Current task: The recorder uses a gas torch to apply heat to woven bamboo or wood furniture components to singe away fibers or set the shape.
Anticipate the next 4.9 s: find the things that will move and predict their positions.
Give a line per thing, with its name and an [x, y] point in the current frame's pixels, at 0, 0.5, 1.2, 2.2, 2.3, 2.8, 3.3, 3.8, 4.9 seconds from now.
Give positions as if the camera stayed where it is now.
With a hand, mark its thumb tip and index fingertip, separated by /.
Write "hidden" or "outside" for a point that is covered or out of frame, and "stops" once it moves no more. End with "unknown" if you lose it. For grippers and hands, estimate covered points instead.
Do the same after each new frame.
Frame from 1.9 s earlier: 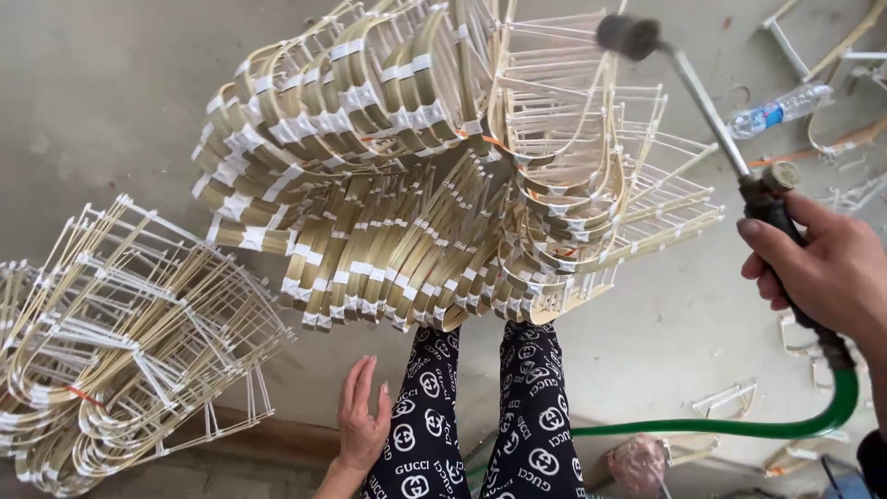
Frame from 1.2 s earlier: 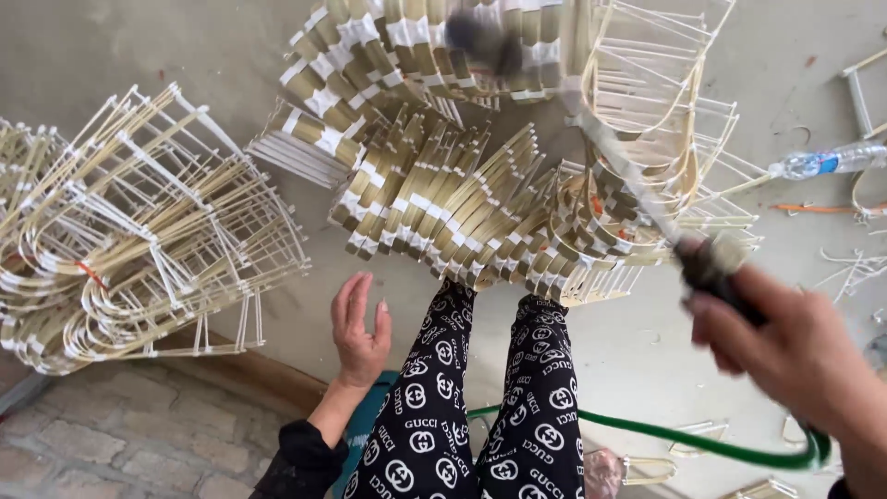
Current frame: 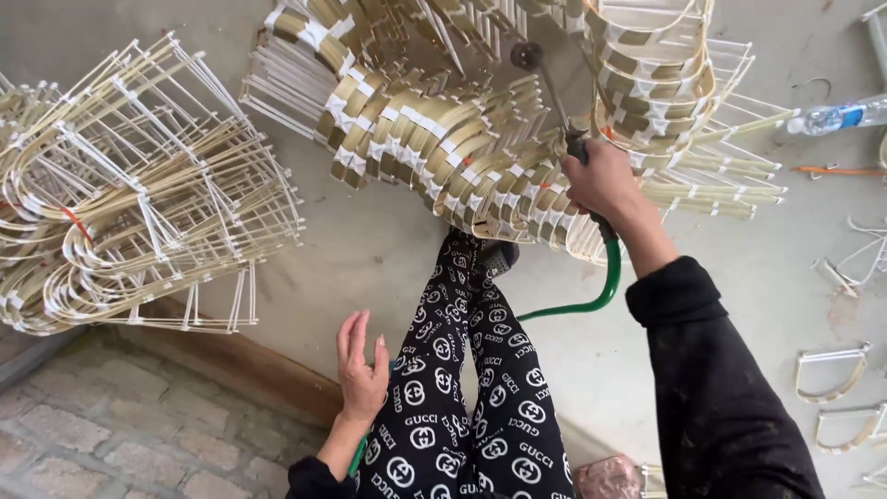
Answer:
gas torch with green hose: [568, 130] [617, 145] [687, 185] [465, 229] [501, 211] [511, 289] [524, 305] [424, 217] [552, 272]
left hand: [380, 338]/[366, 310] [381, 341]/[369, 313] [410, 351]/[403, 319] [428, 353]/[423, 328] [428, 354]/[423, 331] [433, 354]/[428, 329] [415, 358]/[414, 334] [384, 362]/[385, 337] [362, 376]/[369, 352]
right hand: [570, 155]/[577, 166] [620, 173]/[627, 177] [695, 231]/[709, 236] [490, 267]/[504, 244] [530, 279]/[554, 256] [537, 345]/[549, 311] [524, 392]/[544, 355] [439, 278]/[448, 245] [523, 321]/[537, 314]

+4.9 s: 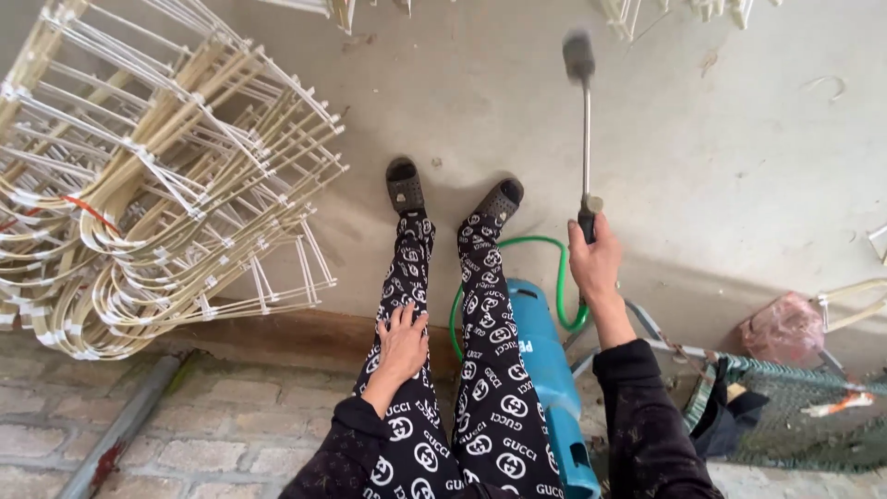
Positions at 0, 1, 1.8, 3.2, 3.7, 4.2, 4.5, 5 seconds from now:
gas torch with green hose: [586, 159] [596, 154] [599, 144] outside outside outside outside outside
bundle of U-shaped bamboo frames: [651, 11] [651, 11] [651, 11] outside outside outside outside outside
left hand: [425, 338]/[424, 314] [425, 334]/[425, 309] [447, 329]/[446, 304] [472, 7]/outside [563, 101]/[564, 29] outside outside [540, 123]/[564, 68]
right hand: [570, 224]/[584, 212] [579, 211]/[601, 195] [605, 219]/[614, 206] outside outside outside outside outside

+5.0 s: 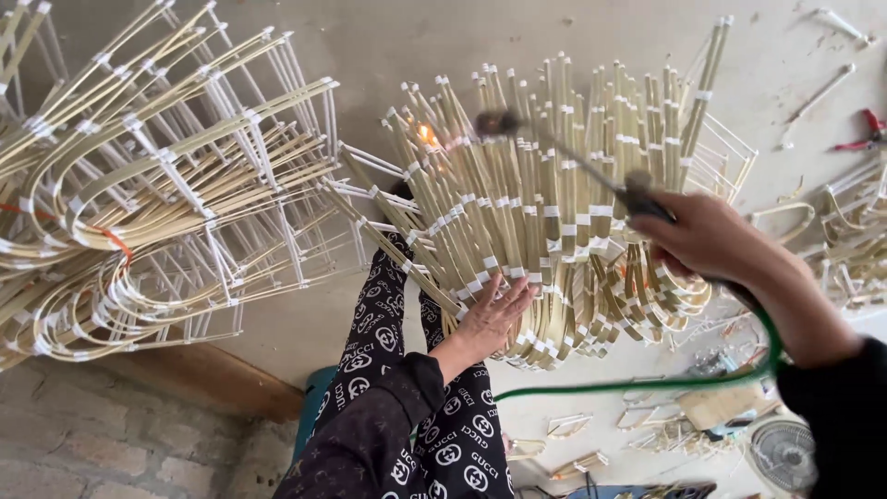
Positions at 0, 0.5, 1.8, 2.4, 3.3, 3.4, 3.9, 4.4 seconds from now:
gas torch with green hose: [610, 183] [723, 236] [720, 114] [760, 323] [787, 174] [799, 195] [695, 361] [627, 333]
bundle of U-shaped bamboo frames: [547, 215] [547, 207] [548, 208] [542, 198] [550, 201] [544, 202] [558, 199] [577, 212]
left hand: [497, 310]/[530, 290] [508, 334]/[527, 290] [504, 338]/[527, 288] [496, 328]/[521, 281] [499, 324]/[520, 274] [495, 325]/[517, 272] [477, 280]/[514, 241] [496, 263]/[527, 224]
right hand: [631, 226]/[633, 233] [767, 285]/[769, 295] [718, 148]/[715, 157] [790, 395]/[801, 417] [771, 195]/[763, 195] [782, 211]/[773, 210] [694, 415]/[690, 414] [623, 384]/[618, 373]

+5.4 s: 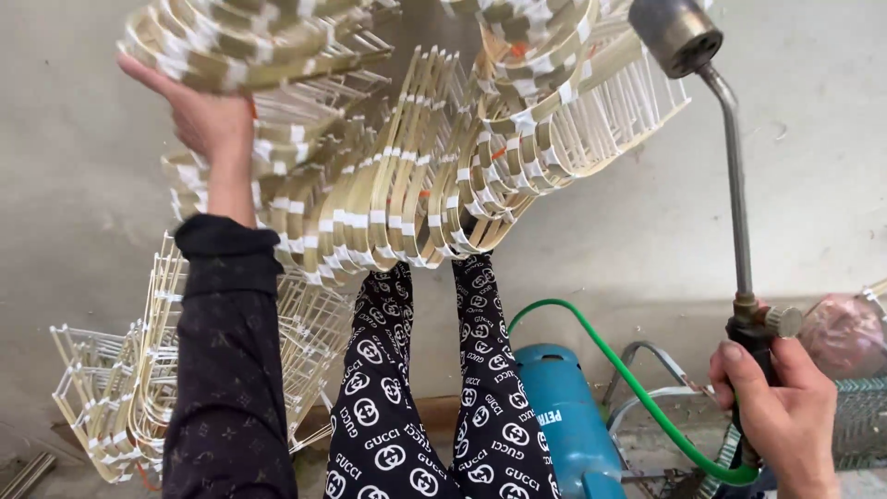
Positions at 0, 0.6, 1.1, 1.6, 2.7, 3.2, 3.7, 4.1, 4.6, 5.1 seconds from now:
gas torch with green hose: [741, 256] [771, 306] [709, 262] [769, 127] [572, 243] [648, 338] [629, 350] [616, 349] [684, 287] [741, 190]
bundle of U-shaped bamboo frames: [402, 111] [368, 92] [418, 229] [418, 229] [418, 229] [418, 229] [418, 229] [418, 229] [418, 229] [448, 128]
left hand: [225, 89]/[99, 52] [83, 18]/[60, 17] [403, 255]/[399, 220] [449, 331]/[434, 309] [437, 391]/[418, 375] [484, 404]/[466, 376] [470, 401]/[460, 375] [463, 396]/[455, 371] [470, 342]/[459, 319] [509, 191]/[520, 151]
right hand: [731, 348]/[728, 355] [753, 378]/[766, 347] [729, 335]/[723, 342] [759, 191]/[755, 183] [631, 293]/[649, 289] [701, 396]/[710, 398] [636, 401]/[635, 403] [618, 389]/[616, 389] [694, 332]/[685, 318] [741, 238]/[728, 229]

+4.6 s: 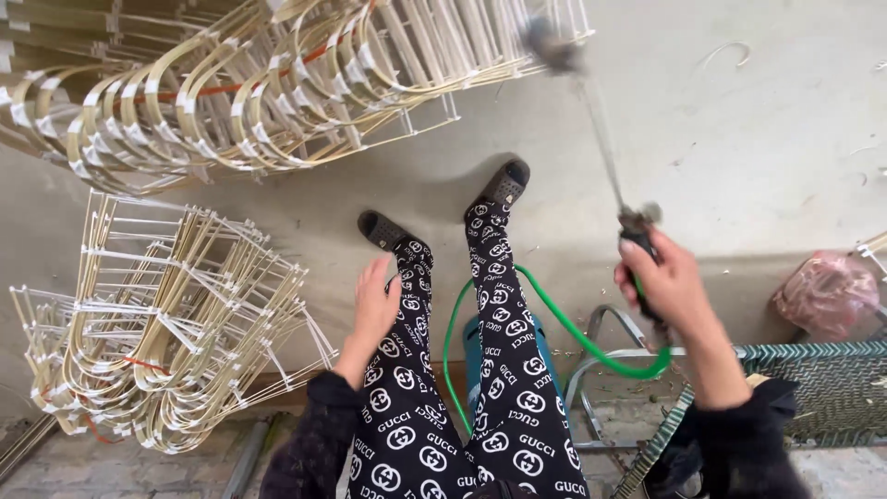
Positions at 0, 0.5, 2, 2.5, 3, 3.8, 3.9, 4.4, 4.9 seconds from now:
gas torch with green hose: [617, 187] [667, 35] outside outside outside outside outside outside outside
bundle of U-shaped bamboo frames: [249, 76] outside outside outside outside outside outside outside outside
left hand: [397, 279]/[386, 254] [403, 90]/[404, 37] outside outside outside [425, 71]/[426, 24] [423, 72]/[425, 26] [420, 32]/outside outside
right hand: [629, 243]/[623, 230] [667, 99]/[659, 95] [794, 42]/[783, 39] outside/[674, 10] [694, 17]/[689, 23] [661, 9]/[652, 27] outside/[635, 13] [653, 14]/[642, 26] outside

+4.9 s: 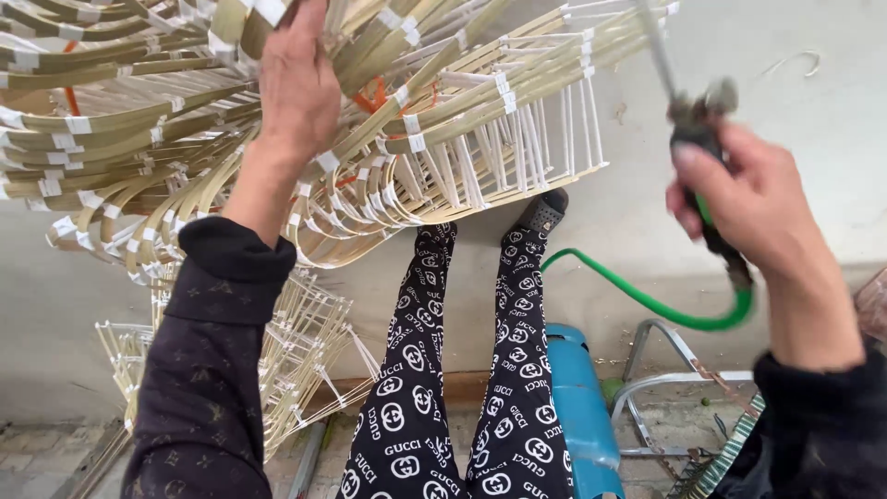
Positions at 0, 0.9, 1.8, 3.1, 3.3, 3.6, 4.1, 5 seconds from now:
gas torch with green hose: [679, 104] [746, 40] outside [576, 17] outside outside [601, 129] [575, 157]
bundle of U-shaped bamboo frames: [305, 111] [276, 100] [249, 115] [222, 87] [206, 82] [230, 91] [216, 75] [238, 110]
left hand: [315, 42]/outside [405, 123]/[394, 72] [406, 163]/[405, 112] outside [346, 56]/outside [390, 162]/[381, 109] outside [376, 233]/[374, 209]
right hand: [677, 164]/[671, 162] [733, 107]/[728, 99] [594, 48]/[595, 42] [582, 67]/[587, 76] [528, 31]/[537, 52] [584, 50]/[589, 48] [639, 173]/[632, 169] [616, 214]/[624, 219]

